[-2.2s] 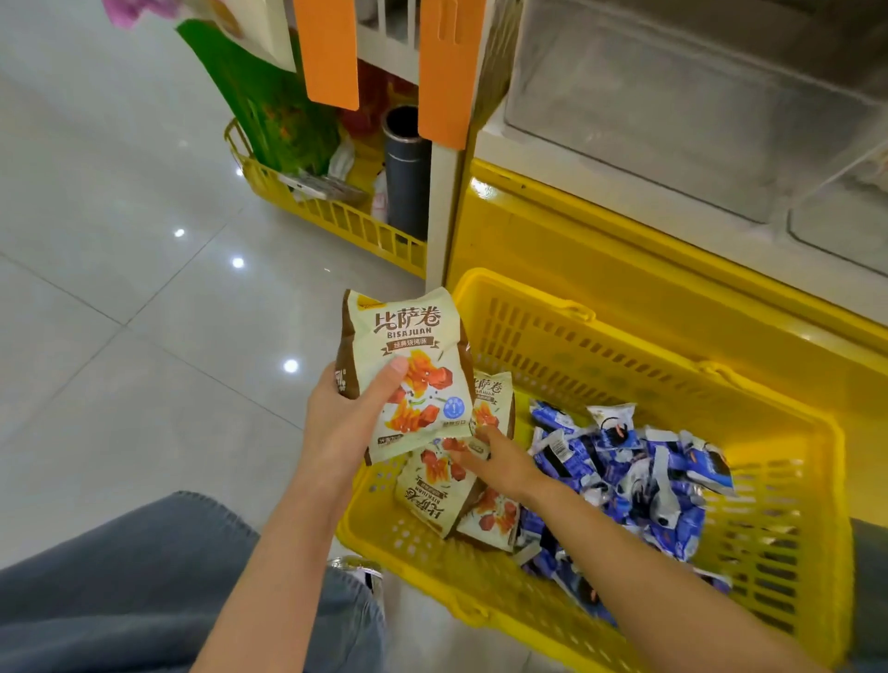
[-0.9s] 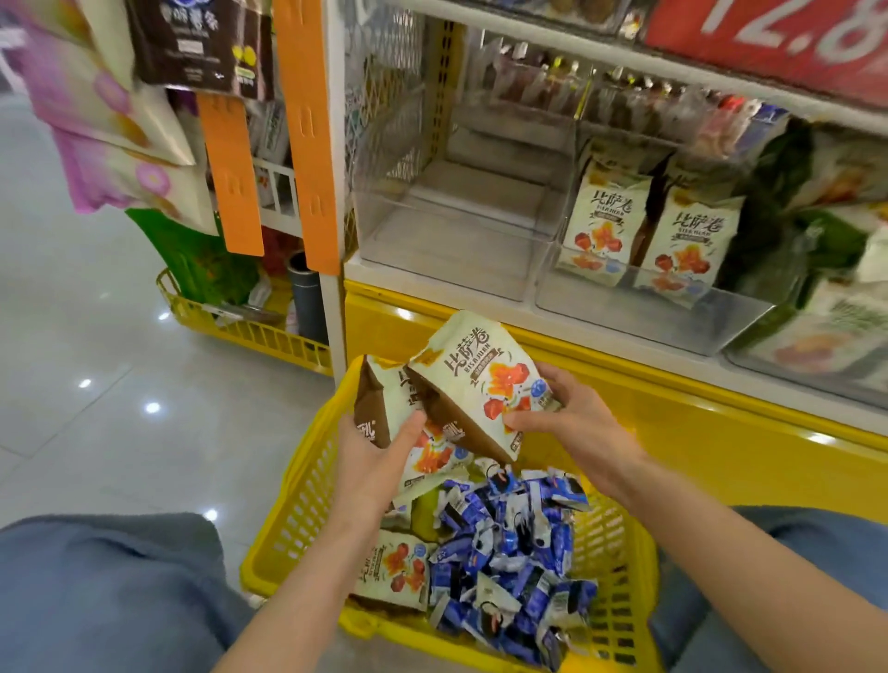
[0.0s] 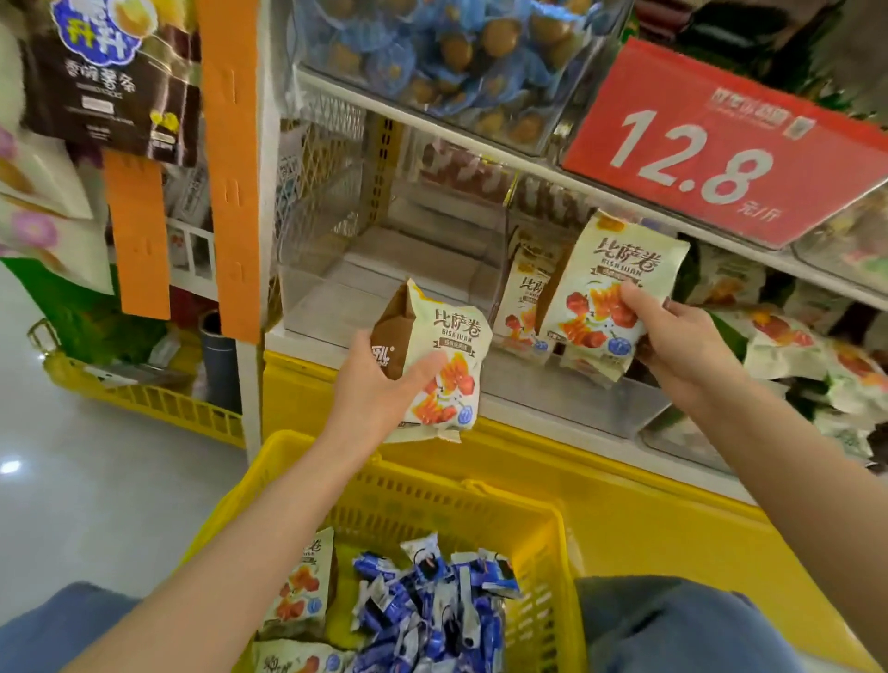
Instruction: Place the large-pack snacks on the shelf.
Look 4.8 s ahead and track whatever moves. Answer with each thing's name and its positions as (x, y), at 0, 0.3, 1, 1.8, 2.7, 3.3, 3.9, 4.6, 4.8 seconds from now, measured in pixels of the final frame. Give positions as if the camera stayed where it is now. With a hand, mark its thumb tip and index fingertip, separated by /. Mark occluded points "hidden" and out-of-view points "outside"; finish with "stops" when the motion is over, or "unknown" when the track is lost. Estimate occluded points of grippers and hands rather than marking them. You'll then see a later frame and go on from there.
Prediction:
cream and brown pizza-roll snack bag: (436, 361) (437, 349) (458, 371) (691, 326) (608, 357) (604, 374) stops
cream and brown pizza-roll snack bag: (610, 289) (542, 305) (531, 338) stops
cream and brown pizza-roll snack bag: (301, 659) (301, 659) (301, 659) (301, 659) (301, 659) (301, 659) (301, 659) outside outside
left hand: (441, 345)/(398, 330) (442, 336)/(397, 320) (468, 370)/(426, 337) (579, 359)/(572, 315) (546, 349)/(538, 353) (530, 366)/(534, 349) (197, 540)/(192, 533) (202, 557)/(189, 583) (199, 555)/(191, 583)
right hand: (618, 285)/(615, 296) (545, 303)/(561, 302) (533, 304)/(578, 257) (698, 315)/(730, 291) (598, 354)/(599, 301) (591, 423)/(598, 375) (342, 568)/(339, 547) outside/(312, 650) outside/(303, 655)

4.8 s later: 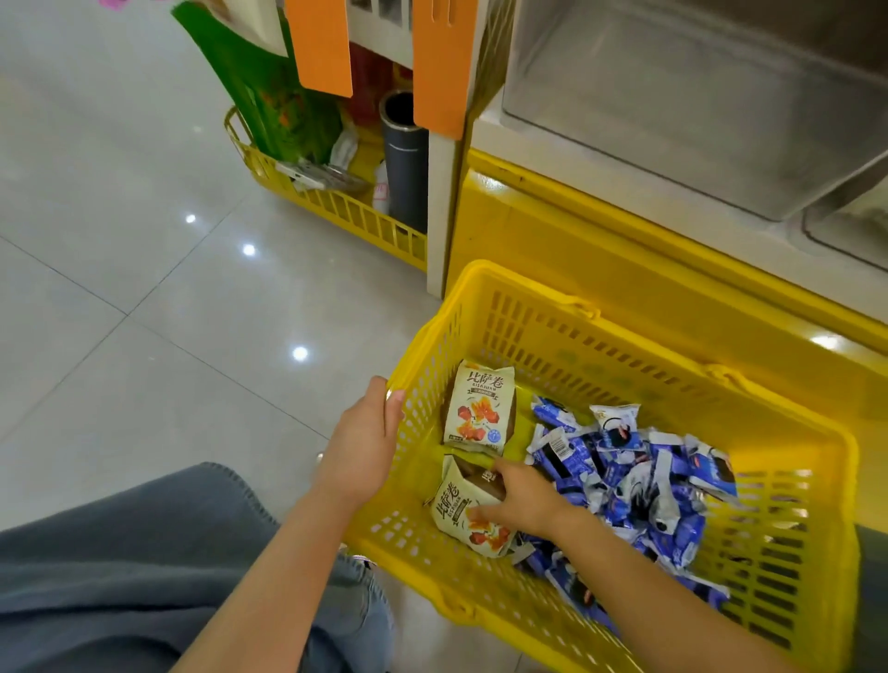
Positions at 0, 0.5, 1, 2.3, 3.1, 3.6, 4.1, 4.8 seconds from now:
cream and brown pizza-roll snack bag: (472, 506) (491, 429) (398, 364) (506, 362) outside outside outside hidden
cream and brown pizza-roll snack bag: (480, 408) (480, 408) (480, 408) (568, 402) outside outside outside outside
yellow plastic shopping basket: (597, 479) (589, 493) (615, 470) stops
left hand: (401, 388)/(394, 409) (396, 388)/(382, 358) (403, 367)/(375, 344) (499, 361)/(459, 326) outside/(857, 149) outside outside outside
right hand: (463, 513)/(482, 479) (500, 419)/(534, 380) (497, 369)/(501, 341) (580, 380)/(584, 378) outside outside outside outside

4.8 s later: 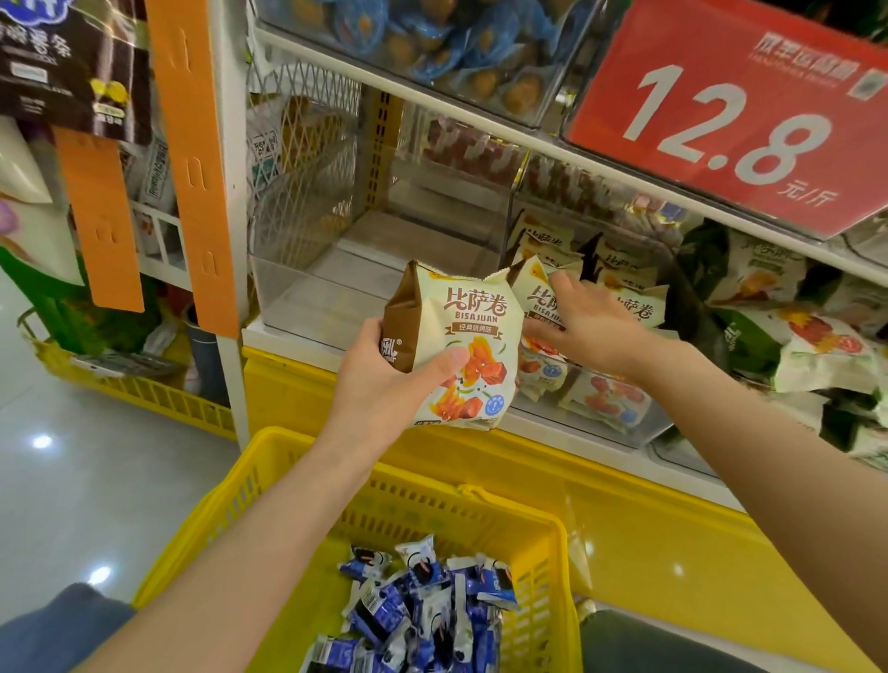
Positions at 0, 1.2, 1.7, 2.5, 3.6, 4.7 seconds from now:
cream and brown pizza-roll snack bag: (458, 346) (731, 311) (623, 365) (631, 373) (632, 385) (641, 387)
cream and brown pizza-roll snack bag: (540, 322) (556, 336) (556, 336) (556, 336) (556, 336) (544, 337)
left hand: (466, 338)/(421, 319) (647, 299)/(640, 247) (599, 307)/(600, 252) (664, 345)/(657, 313) (667, 338)/(665, 315) (570, 284)/(555, 269)
right hand: (513, 318)/(544, 279) (746, 325)/(803, 301) (633, 346)/(633, 290) (629, 325)/(621, 322) (650, 313)/(639, 300) (555, 265)/(553, 273)

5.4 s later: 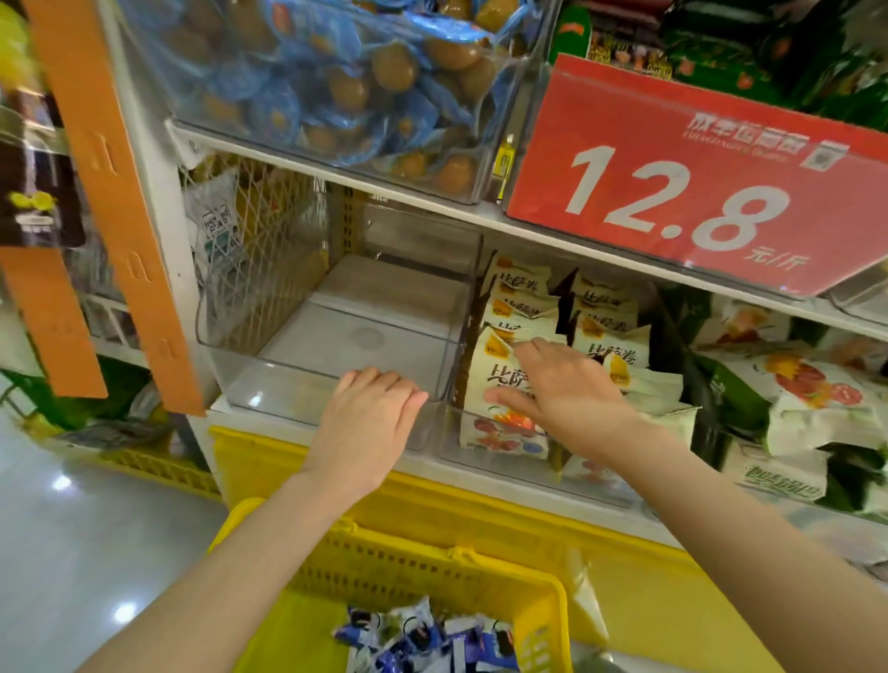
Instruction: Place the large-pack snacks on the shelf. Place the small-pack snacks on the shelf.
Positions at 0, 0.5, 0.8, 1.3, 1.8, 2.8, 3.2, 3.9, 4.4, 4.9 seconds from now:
cream and brown pizza-roll snack bag: (508, 393) (501, 406) (498, 418) stops
yellow plastic shopping basket: (395, 604) (395, 604) (395, 604) outside outside (369, 599) stops
small blue and white cookie packet: hidden hidden hidden hidden hidden outside (415, 664) outside (343, 642) (372, 314)
small blue and white cookie packet: hidden hidden outside outside outside outside outside outside (302, 575) (280, 409)
left hand: (421, 388)/(419, 395) (405, 395)/(412, 381) (286, 507)/(299, 488) (163, 628)/(158, 645) (213, 648)/(214, 613) outside outside outside (305, 629)/(297, 565) (238, 419)/(242, 394)
right hand: (480, 387)/(509, 349) (492, 391)/(508, 348) (397, 557)/(400, 535) outside/(410, 646) (378, 638)/(386, 632) outside (411, 667)/(413, 654) outside outside/(327, 637) (357, 321)/(386, 298)

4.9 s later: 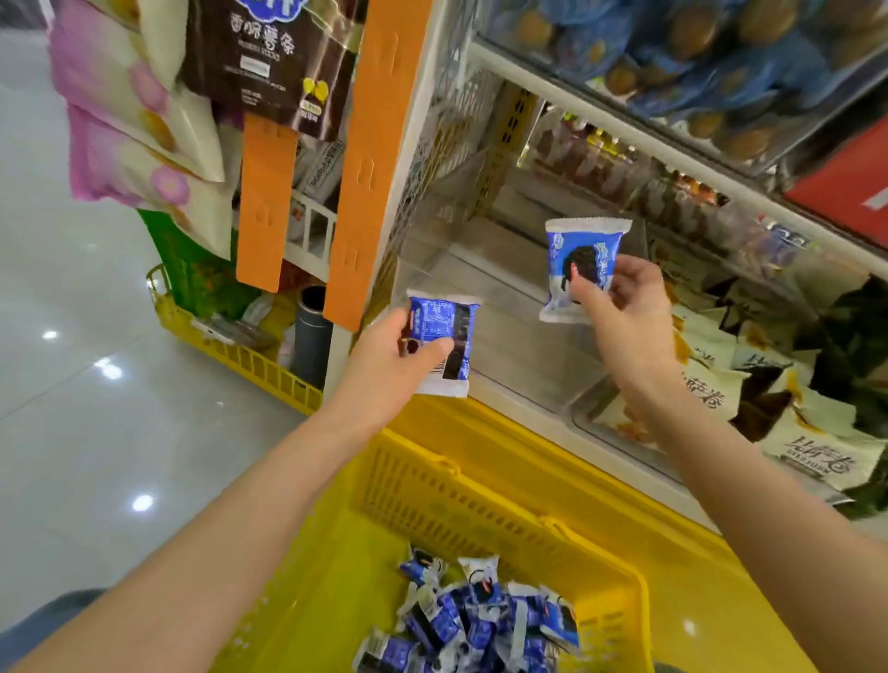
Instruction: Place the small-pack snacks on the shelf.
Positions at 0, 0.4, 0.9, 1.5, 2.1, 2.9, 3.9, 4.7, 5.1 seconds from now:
small blue and white cookie packet: (583, 269) (505, 240) (488, 231) stops
small blue and white cookie packet: (441, 341) (411, 300) (407, 304) (420, 301) (439, 335) (509, 289) (534, 256) stops
left hand: (449, 336)/(449, 314) (408, 282)/(403, 259) (404, 282)/(402, 258) (413, 283)/(420, 264) (409, 292)/(458, 316) (489, 264)/(498, 242) (465, 284)/(463, 295) (459, 343)/(471, 314) (464, 584)/(466, 569)
right hand: (572, 272)/(598, 257) (505, 244)/(515, 230) (491, 233)/(499, 215) (474, 210)/(460, 222) (436, 393)/(434, 356) (511, 288)/(511, 265) (533, 246)/(540, 240) (554, 395)/(542, 366) (523, 637)/(514, 610)

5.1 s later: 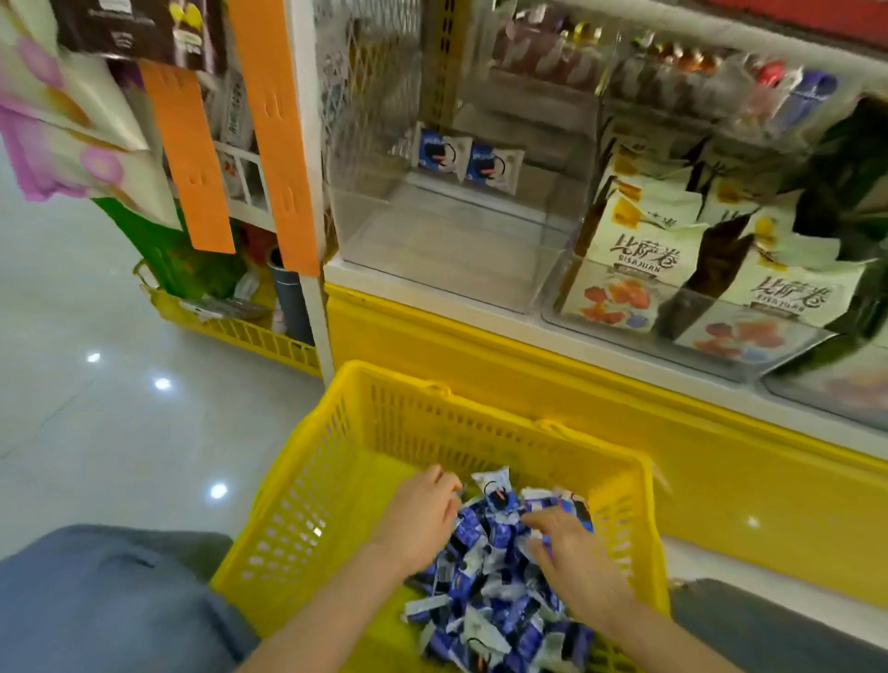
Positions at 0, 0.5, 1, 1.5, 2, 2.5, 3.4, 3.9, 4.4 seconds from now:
small blue and white cookie packet: hidden (519, 616) (526, 570) (484, 501) (460, 409) (473, 142) (424, 151) stops
small blue and white cookie packet: (484, 638) (485, 640) (481, 589) (467, 550) (402, 409) (309, 237) (262, 197) (258, 188) (357, 217)
left hand: (462, 488)/(466, 477) (492, 658)/(491, 627) (483, 586)/(475, 580) (483, 487)/(484, 486) (454, 382)/(452, 360) (394, 267)/(352, 218) (326, 214)/(307, 190) (318, 196)/(310, 185) (399, 240)/(402, 230)
right hand: (526, 526)/(518, 506) (516, 624)/(523, 567) (516, 569)/(538, 539) (497, 547)/(481, 535) (461, 400)/(457, 378) (469, 134)/(487, 120) (425, 151)/(432, 141) (390, 122)/(391, 120) (414, 241)/(433, 216)

